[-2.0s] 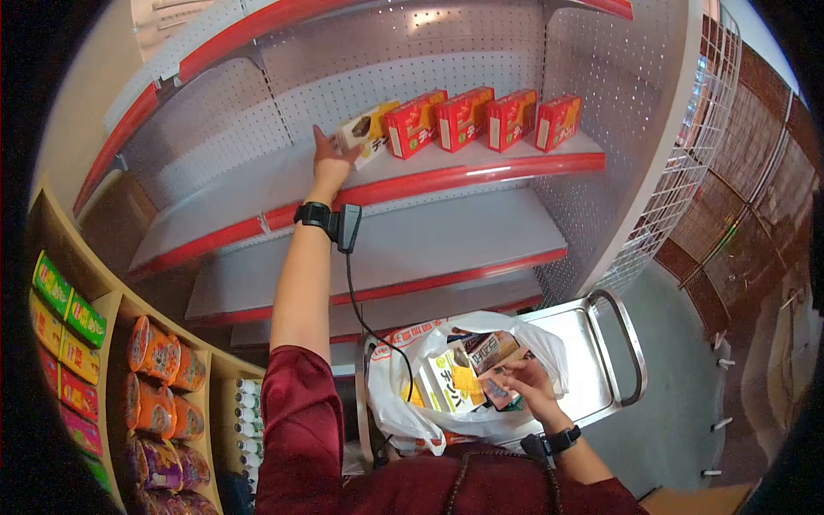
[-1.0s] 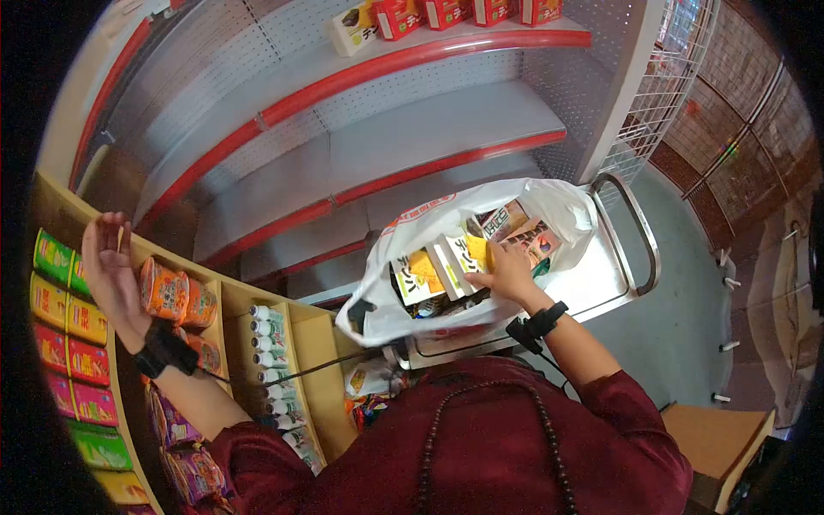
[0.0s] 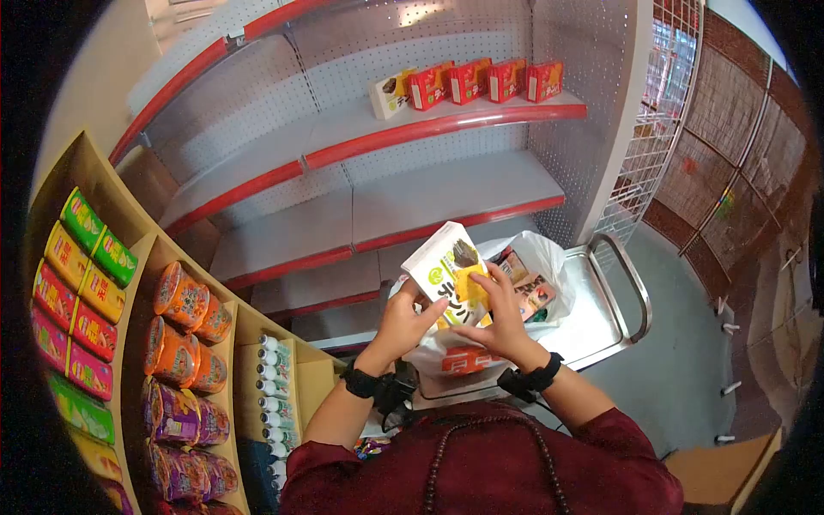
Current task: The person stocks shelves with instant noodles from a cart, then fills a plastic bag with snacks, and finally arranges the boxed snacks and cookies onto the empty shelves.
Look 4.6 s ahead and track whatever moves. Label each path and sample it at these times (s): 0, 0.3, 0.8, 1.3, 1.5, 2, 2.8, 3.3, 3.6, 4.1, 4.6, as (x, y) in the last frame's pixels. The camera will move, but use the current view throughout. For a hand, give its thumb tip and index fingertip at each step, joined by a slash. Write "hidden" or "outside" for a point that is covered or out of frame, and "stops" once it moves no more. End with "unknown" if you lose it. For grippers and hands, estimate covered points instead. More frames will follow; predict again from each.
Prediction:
white and yellow cracker box: (449, 274) (446, 258) (413, 273) (421, 307) (374, 287) (379, 319) (383, 317) (418, 307) (444, 303) (463, 308) (439, 252)
steel cart: (573, 322) (573, 322) (573, 322) (573, 322) (573, 322) (572, 316) (574, 316) (596, 310) (617, 305) (632, 310) (558, 322)
left hand: (443, 304)/(435, 285) (435, 270)/(420, 250) (399, 285)/(382, 265) (402, 315)/(395, 298) (365, 296)/(366, 296) (376, 333)/(391, 336) (386, 332)/(393, 339) (421, 320)/(431, 324) (446, 315)/(454, 318) (462, 313)/(474, 316) (427, 254)/(421, 248)
right hand: (460, 323)/(477, 273) (476, 294)/(480, 257) (441, 310)/(435, 282) (443, 303)/(447, 280) (496, 277)/(500, 262) (630, 303)/(651, 287) (640, 306)/(649, 308) (654, 302)/(661, 303) (665, 297)/(673, 298) (678, 263)/(688, 257) (572, 229)/(576, 203)

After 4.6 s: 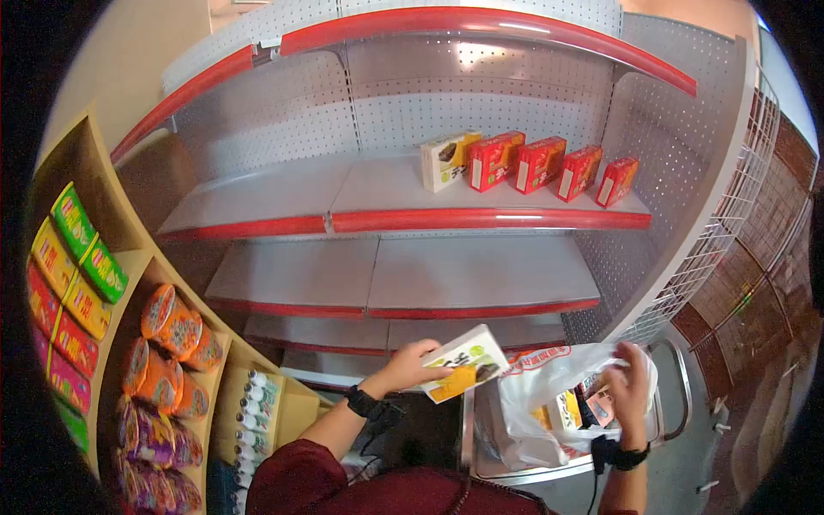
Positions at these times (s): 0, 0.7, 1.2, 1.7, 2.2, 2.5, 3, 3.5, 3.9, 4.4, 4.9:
white and yellow cracker box: (448, 161) (451, 160) (382, 169) (361, 175) (360, 177) (355, 178) (381, 173) (440, 170) stops
white and yellow cracker box: (462, 363) (494, 366) (487, 370) (478, 372) (484, 376) (484, 378) (484, 385) (498, 394) stops
left hand: (449, 369)/(443, 356) (445, 151)/(430, 132) (344, 167)/(355, 147) (335, 160)/(343, 146) (338, 161)/(351, 148) (338, 160)/(349, 151) (371, 161)/(373, 145) (424, 152)/(435, 141) stops
right hand: (611, 374)/(624, 345) (499, 392)/(523, 380) (493, 396)/(518, 383) (484, 396)/(508, 384) (490, 401)/(516, 386) (490, 403)/(515, 388) (489, 409)/(515, 395) (503, 418)/(528, 403) stops

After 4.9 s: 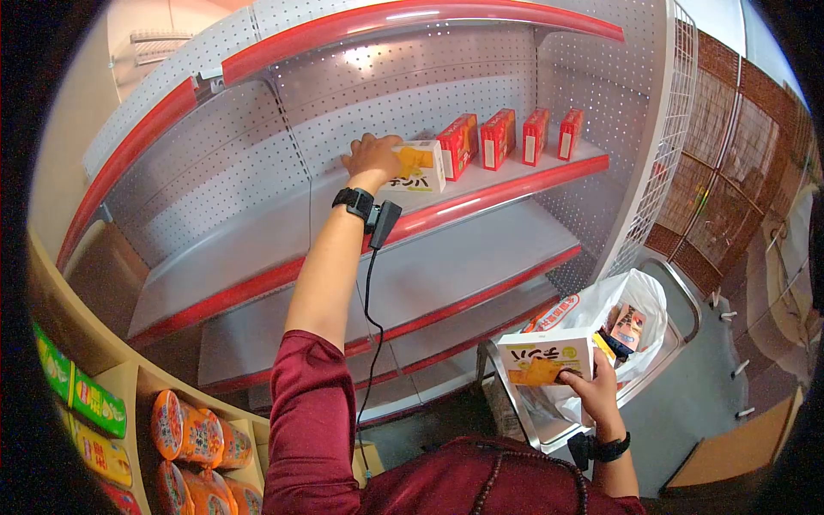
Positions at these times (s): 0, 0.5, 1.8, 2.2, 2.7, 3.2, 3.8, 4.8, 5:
white and yellow cracker box: (546, 358) (546, 359) (503, 340) (480, 334) (349, 189) (357, 192) stops
white and yellow cracker box: hidden hidden (597, 356) (597, 356) (597, 356) (597, 356) hidden (605, 342) (623, 320)
left hand: (395, 159)/(396, 142) (399, 158)/(400, 144) (478, 324)/(481, 305) (445, 331)/(451, 305) (324, 186)/(329, 162) (336, 182)/(344, 164) (337, 188)/(349, 162) (474, 332)/(477, 326) (472, 333)/(474, 327)
right hand: (563, 376)/(578, 355) (563, 379)/(578, 358) (524, 358)/(536, 333) (504, 373)/(512, 340) (545, 368)/(546, 353) (548, 368)/(548, 357) (582, 353)/(583, 343) (614, 353)/(622, 346) (636, 341)/(647, 324)

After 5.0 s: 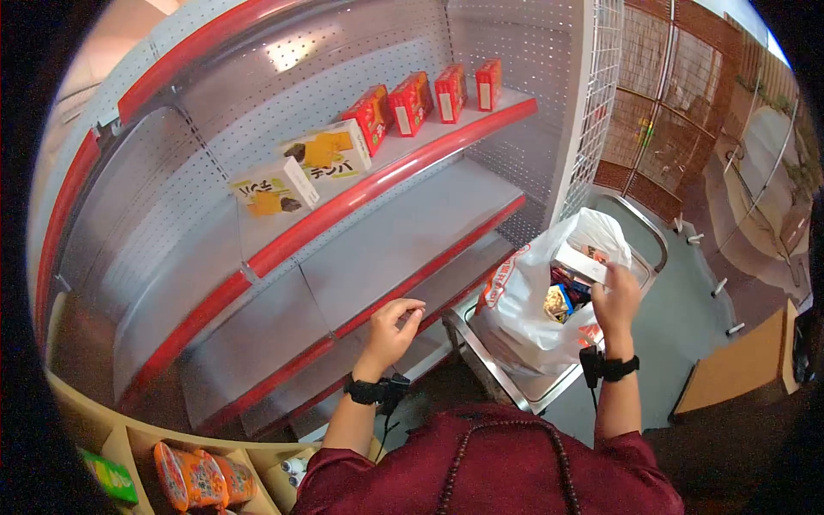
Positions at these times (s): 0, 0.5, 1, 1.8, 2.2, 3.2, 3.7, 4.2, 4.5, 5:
white and yellow cracker box: (581, 264) (470, 293) (448, 286) (428, 327) (216, 217) (239, 218) (236, 222) stops
white plastic shopping bag: (554, 294) (554, 294) (554, 294) (554, 294) (554, 294) (554, 294) (554, 294) (554, 294) (554, 294) (572, 288)
left hand: (419, 311)/(421, 304) (423, 308)/(429, 301) (406, 306)/(405, 286) (410, 340)/(402, 307) (205, 250)/(192, 223) (216, 213)/(222, 197) (213, 217)/(220, 201) (206, 219)/(210, 192) (266, 257)/(263, 230) (528, 345)/(525, 333)
right hand: (601, 284)/(608, 264) (499, 321)/(490, 313) (495, 297)/(498, 268) (470, 341)/(470, 311) (479, 345)/(475, 311) (496, 341)/(495, 312) (496, 341)/(495, 312) (542, 305)/(545, 280) (576, 301)/(580, 291) (538, 346)/(536, 333)

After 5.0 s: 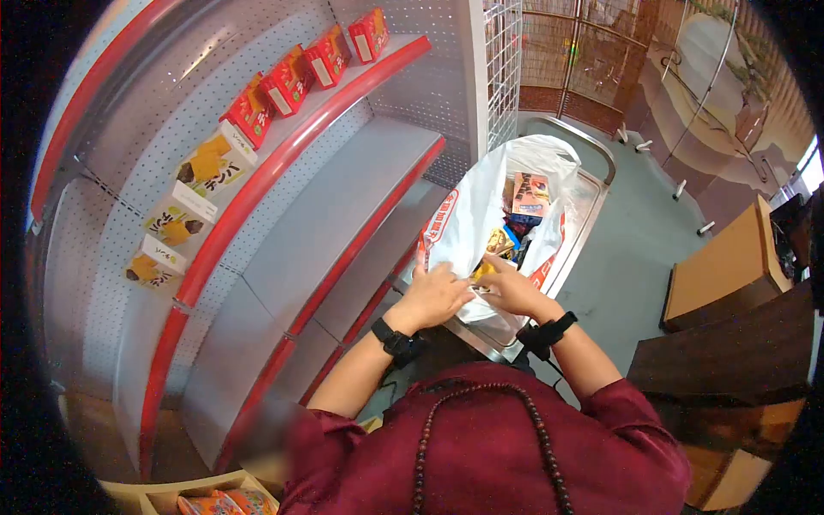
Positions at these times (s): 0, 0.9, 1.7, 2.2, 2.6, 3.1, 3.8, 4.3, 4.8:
white and yellow cracker box: hidden (518, 189) (409, 259) (391, 255) (393, 319) (122, 306) (140, 308) stops
white plastic shopping bag: (502, 225) (487, 242) (471, 251) stops
left hand: (470, 298)/(466, 284) (434, 266)/(425, 265) (362, 272)/(367, 253) (383, 296)/(363, 264) (371, 339)/(364, 309) (132, 343)/(114, 337) (124, 314)/(118, 296) (124, 314)/(121, 295) (124, 310)/(121, 289)
right hand: (486, 294)/(481, 279) (537, 213)/(535, 200) (449, 251)/(447, 219) (415, 305)/(414, 260) (414, 330)/(406, 302) (420, 313)/(414, 293) (425, 314)/(418, 300) stops

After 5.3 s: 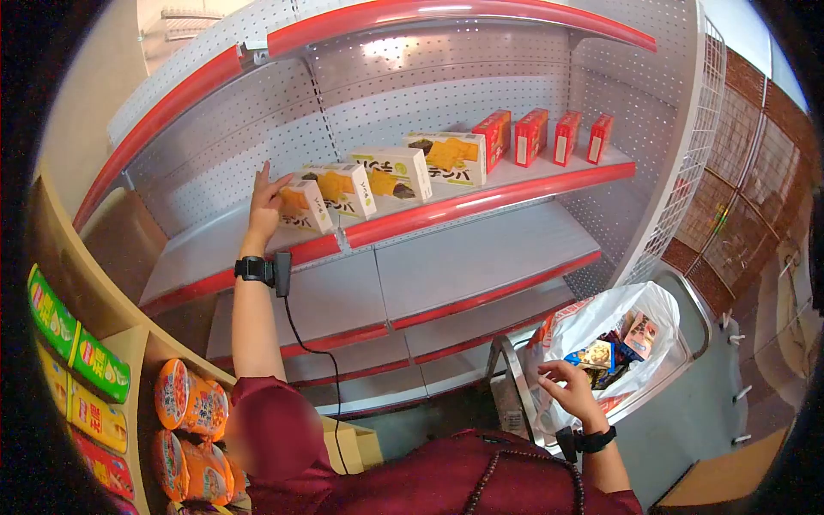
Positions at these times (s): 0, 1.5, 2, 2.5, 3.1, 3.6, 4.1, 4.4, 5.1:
white and yellow cracker box: (303, 206) (320, 209) (309, 209) (297, 208) (285, 207) stops
left hand: (275, 200)/(291, 175) (523, 327)/(535, 301) (315, 202)/(295, 181) (305, 203)/(287, 184) (427, 266)/(422, 253) (557, 397)/(554, 385) (527, 365)/(521, 360) (521, 373)/(518, 365) (518, 380)/(515, 373)
right hand: (540, 382)/(542, 368) (559, 393)/(564, 372) (576, 385)/(581, 370) (572, 386)/(577, 372) (574, 385)/(578, 371) (557, 402)/(558, 392) (601, 374)/(615, 365) (597, 364)/(611, 356) (628, 358)/(646, 357)

